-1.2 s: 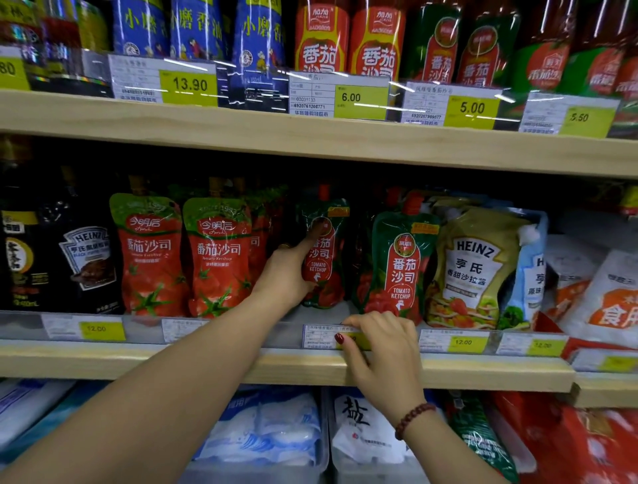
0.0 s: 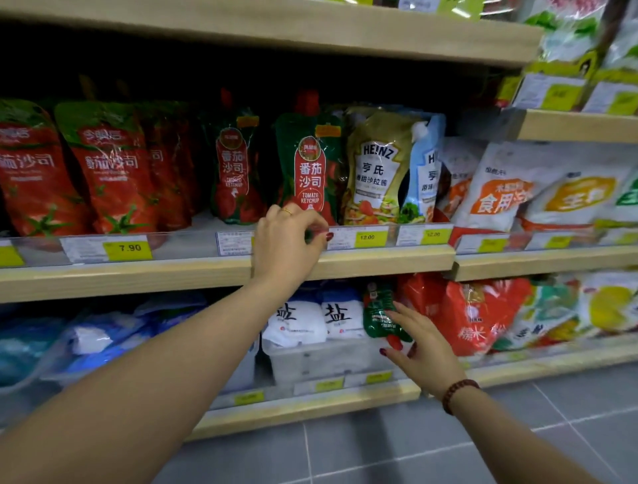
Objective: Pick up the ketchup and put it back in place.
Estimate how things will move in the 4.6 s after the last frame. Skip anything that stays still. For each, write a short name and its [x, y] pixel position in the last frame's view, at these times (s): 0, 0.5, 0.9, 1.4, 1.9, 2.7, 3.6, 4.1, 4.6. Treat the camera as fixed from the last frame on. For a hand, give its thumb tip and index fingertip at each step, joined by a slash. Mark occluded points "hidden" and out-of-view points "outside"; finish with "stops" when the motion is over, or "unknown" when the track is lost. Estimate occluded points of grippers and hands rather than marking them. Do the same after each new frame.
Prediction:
green ketchup pouch with red cap: [382, 313] [387, 305] [398, 278] [293, 209] [234, 166] [238, 172] [229, 170] stops
left hand: [327, 233]/[325, 226] [323, 229]/[325, 225] [346, 240]/[343, 215] [288, 258]/[288, 221] [241, 192]/[232, 163] [247, 212]/[234, 177] [229, 216]/[214, 132] [292, 214]/[278, 162] [298, 209]/[277, 164]
right hand: [380, 349]/[382, 309] [402, 317]/[393, 304] [416, 217]/[405, 210] [297, 119]/[286, 113] [242, 142]/[242, 140] [254, 236]/[257, 231] [254, 237]/[257, 231] [314, 201]/[345, 168] [315, 205]/[337, 170]

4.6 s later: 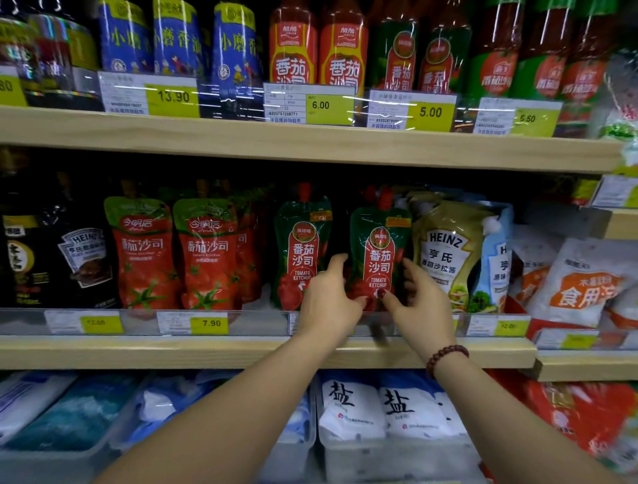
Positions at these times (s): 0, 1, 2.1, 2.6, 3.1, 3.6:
left hand: [365, 293]/[347, 249] [285, 289]/[272, 244] [195, 288]/[181, 253] [142, 285]/[121, 243] [137, 288]/[122, 241] [132, 289]/[109, 246]
right hand: [383, 290]/[404, 256] [302, 284]/[321, 256] [230, 283]/[243, 253] [137, 287]/[150, 251] [139, 289]/[157, 252] [159, 296]/[171, 263]

